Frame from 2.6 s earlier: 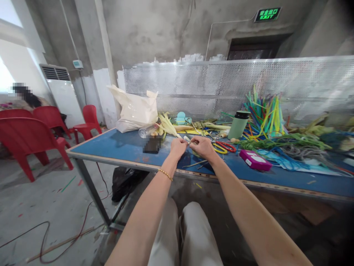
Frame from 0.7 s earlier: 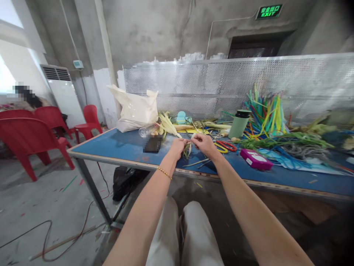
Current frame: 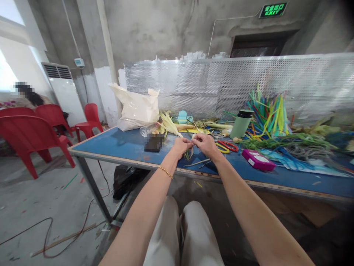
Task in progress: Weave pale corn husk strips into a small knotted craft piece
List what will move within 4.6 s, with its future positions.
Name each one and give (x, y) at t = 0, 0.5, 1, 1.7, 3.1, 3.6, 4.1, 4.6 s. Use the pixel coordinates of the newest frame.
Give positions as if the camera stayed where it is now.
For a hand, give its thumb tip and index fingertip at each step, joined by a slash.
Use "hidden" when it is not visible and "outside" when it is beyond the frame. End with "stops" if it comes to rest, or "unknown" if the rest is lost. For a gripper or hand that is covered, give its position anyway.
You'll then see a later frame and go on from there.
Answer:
left hand: (195, 145)/(193, 146) (196, 146)/(192, 148) (190, 136)/(188, 138) (194, 142)/(191, 142) (194, 139)/(191, 142) (193, 140)/(190, 142) (194, 140)/(190, 141) (195, 139)/(193, 141)

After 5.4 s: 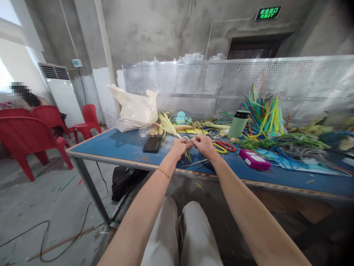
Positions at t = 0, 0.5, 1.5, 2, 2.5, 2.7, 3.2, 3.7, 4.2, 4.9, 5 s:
left hand: (194, 146)/(190, 147) (194, 141)/(191, 143) (194, 142)/(189, 143) (192, 139)/(191, 142) (195, 143)/(190, 143) stops
right hand: (192, 140)/(196, 145) (190, 140)/(191, 143) (192, 141)/(192, 145) (191, 138)/(194, 142) (189, 140)/(192, 143) (189, 140)/(192, 144) (191, 143)/(190, 144) (190, 142)/(190, 145) (192, 142)/(192, 144) (189, 146)/(185, 146) (189, 148)/(184, 148)

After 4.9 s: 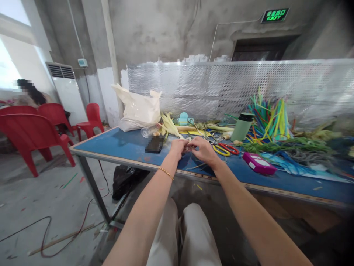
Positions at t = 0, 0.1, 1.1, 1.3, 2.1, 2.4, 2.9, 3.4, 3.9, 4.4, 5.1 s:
right hand: (191, 147)/(187, 148) (191, 150)/(186, 149) (197, 140)/(199, 142) (198, 139)/(199, 141) (194, 140)/(196, 143) (192, 140)/(195, 144) (193, 141)/(196, 145) (191, 141)/(194, 146) (192, 143)/(193, 145) (189, 145)/(192, 146) (192, 141)/(191, 141)

